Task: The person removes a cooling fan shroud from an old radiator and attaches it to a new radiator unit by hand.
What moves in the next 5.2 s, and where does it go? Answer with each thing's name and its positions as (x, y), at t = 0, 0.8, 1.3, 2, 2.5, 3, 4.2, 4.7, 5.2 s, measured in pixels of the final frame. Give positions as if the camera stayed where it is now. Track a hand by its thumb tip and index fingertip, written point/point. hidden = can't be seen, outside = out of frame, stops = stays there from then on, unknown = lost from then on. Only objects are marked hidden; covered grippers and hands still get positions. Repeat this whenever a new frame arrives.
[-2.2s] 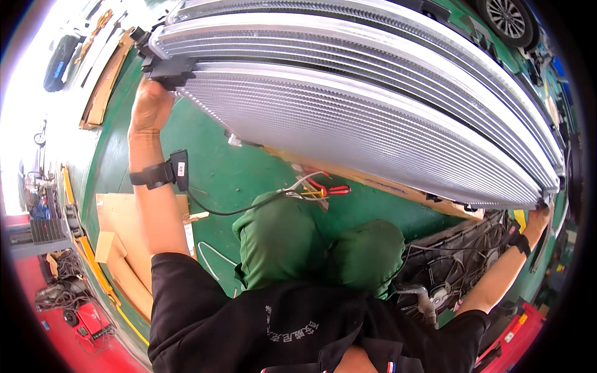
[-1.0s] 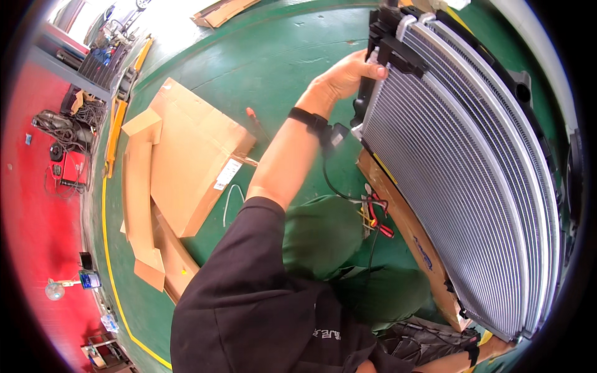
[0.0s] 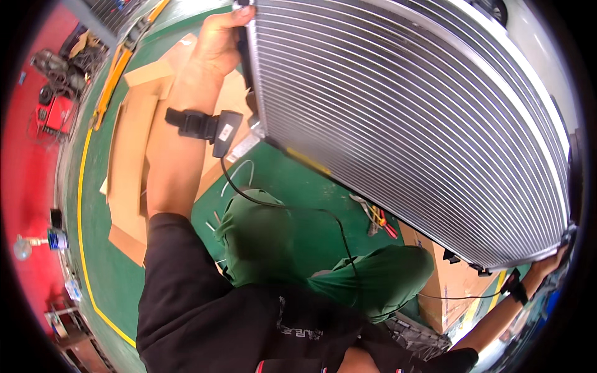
silver radiator assembly with black plastic frame: (415, 126) (170, 136) (186, 143) (190, 144) (192, 140) (207, 142) (193, 185) (190, 174) (186, 172)
left hand: (245, 7)/(263, 9) (94, 175)/(104, 171) (97, 171)/(110, 176) (96, 177)/(103, 183) (102, 205)/(102, 206) (97, 206)/(101, 208) (116, 231)/(124, 223) (118, 232)/(119, 223) (117, 233)/(119, 224)

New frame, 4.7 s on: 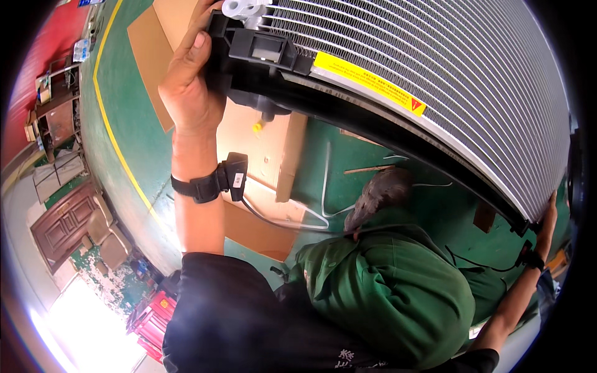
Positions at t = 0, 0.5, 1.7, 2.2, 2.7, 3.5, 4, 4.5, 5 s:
silver radiator assembly with black plastic frame: (438, 65) (447, 65) (424, 64) (425, 70) (423, 71) (414, 75) (424, 77) (419, 5) outside
left hand: (201, 29)/outside (190, 27)/outside (202, 41)/(225, 20) (195, 48)/(223, 29) (195, 34)/(236, 22) (168, 54)/(219, 49) (176, 47)/(231, 48) (192, 59)/(229, 22) (194, 69)/(226, 32)
right hand: (554, 191)/(543, 195) (555, 188)/(544, 196) (553, 200)/(545, 203) (553, 206)/(546, 204) (552, 206)/(545, 206) (554, 200)/(542, 198) (554, 198)/(543, 195) unknown

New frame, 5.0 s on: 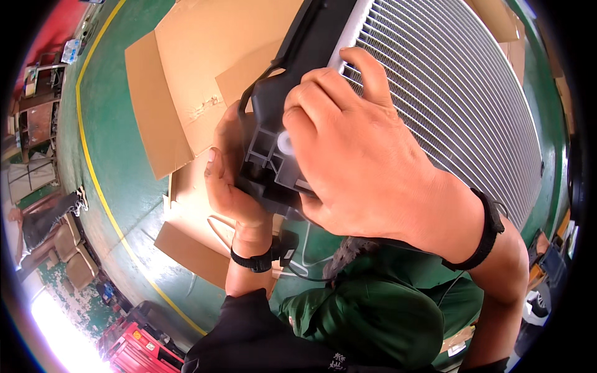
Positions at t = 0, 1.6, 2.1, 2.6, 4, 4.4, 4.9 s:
silver radiator assembly with black plastic frame: (438, 107) (424, 93) (427, 99) (437, 100) (409, 91) (414, 98) (403, 102)
left hand: (207, 147)/(237, 102) (207, 151)/(248, 109) (213, 137)/(253, 96) (202, 148)/(254, 111) (197, 147)/(252, 119) (193, 146)/(259, 107) (191, 155)/(263, 119)
right hand: (317, 175)/(310, 126) (324, 189)/(300, 129) (323, 183)/(303, 126) (324, 186)/(306, 134) (330, 192)/(306, 141) (321, 207)/(296, 123) (297, 185)/(274, 151)

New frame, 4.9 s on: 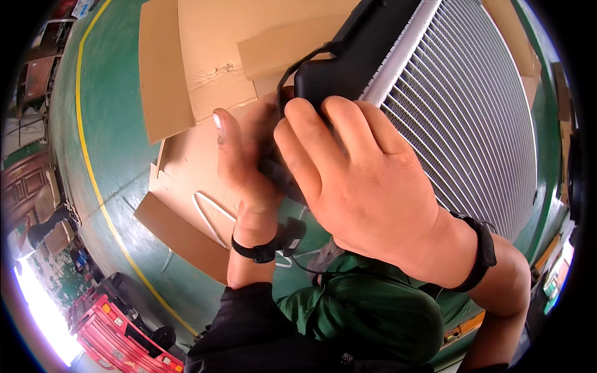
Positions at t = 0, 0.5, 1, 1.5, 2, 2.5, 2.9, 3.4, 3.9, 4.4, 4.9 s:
silver radiator assembly with black plastic frame: (448, 107) (439, 107) (464, 103) (460, 102) (452, 103) (477, 113) (469, 123) (464, 117) (466, 116) (461, 122) (442, 120)
left hand: (210, 113)/(294, 92) (211, 107)/(300, 90) (311, 183)/(277, 114) (308, 178)/(278, 124) (306, 179)/(276, 124) (270, 153)/(287, 112) (266, 125)/(290, 107) (264, 129)/(293, 110) (260, 126)/(291, 109) (262, 129)/(288, 111) (249, 165)/(286, 123)
right hand: (323, 168)/(308, 127) (322, 188)/(301, 133) (374, 194)/(355, 104) (397, 169)/(376, 108) (388, 176)/(366, 117) (388, 210)/(391, 123) (510, 53)/(508, 53) (504, 37)/(500, 44) (506, 45)/(506, 67) (523, 44)/(519, 62) (519, 43)/(525, 74)

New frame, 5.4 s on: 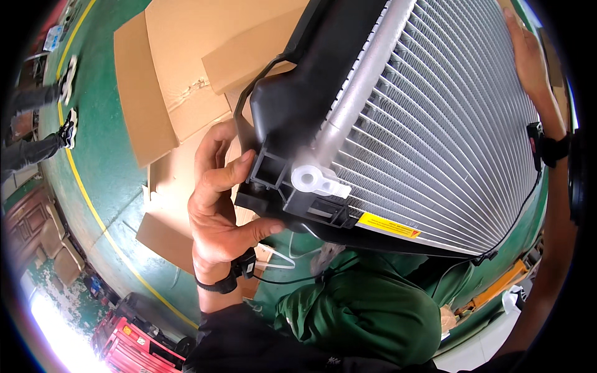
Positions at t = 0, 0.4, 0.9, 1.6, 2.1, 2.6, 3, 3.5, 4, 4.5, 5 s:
silver radiator assembly with black plastic frame: (424, 126) (425, 132) (427, 134) (437, 132) (483, 182) (486, 191) (443, 153) (411, 130) (414, 131) (397, 144) (393, 146)
left hand: (289, 234)/(258, 164) (288, 232)/(256, 169) (284, 228)/(252, 160) (253, 158)/(211, 120) (250, 136)/(215, 95) (212, 147)/(191, 96) (192, 132)/(194, 100) (215, 159)/(233, 116) (223, 162)/(231, 116) (221, 175)/(233, 122) (241, 147)/(257, 103)
right hand: (508, 20)/(499, 33) (505, 20)/(497, 30) (505, 22)/(497, 32) (529, 220)/(534, 214) (486, 248)/(493, 234) (488, 248)/(495, 236) (491, 250)/(491, 242) (499, 248)/(497, 239) (501, 247)/(499, 237) (499, 250)/(496, 241) (498, 252)/(496, 243)

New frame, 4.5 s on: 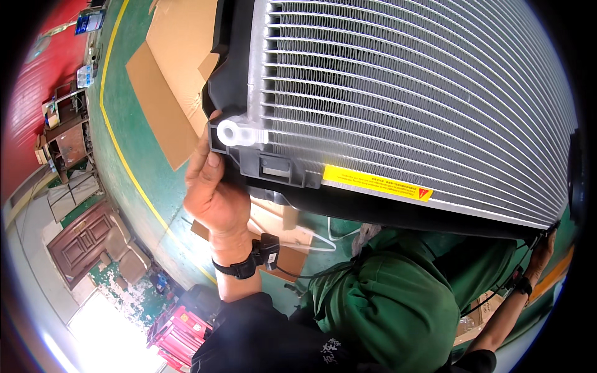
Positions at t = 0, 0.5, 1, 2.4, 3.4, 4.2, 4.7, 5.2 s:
silver radiator assembly with black plastic frame: (420, 107) (417, 110) (420, 111) (432, 100) (438, 94) (504, 115) (510, 116) (504, 116)
left hand: (201, 156)/(214, 114) (196, 131)/(225, 95) (198, 135)/(220, 96) (189, 153)/(239, 107) (210, 161)/(249, 121) (241, 113)/(233, 87) (192, 112)/(178, 95) (225, 82)/(202, 66)
right hand: (554, 233)/(552, 221) (554, 234)/(552, 223) (554, 234)/(552, 225) (555, 229)/(553, 218) (554, 216)/(555, 206) (559, 212)/(552, 203) (559, 209)/(550, 201) (554, 210)/(544, 200)

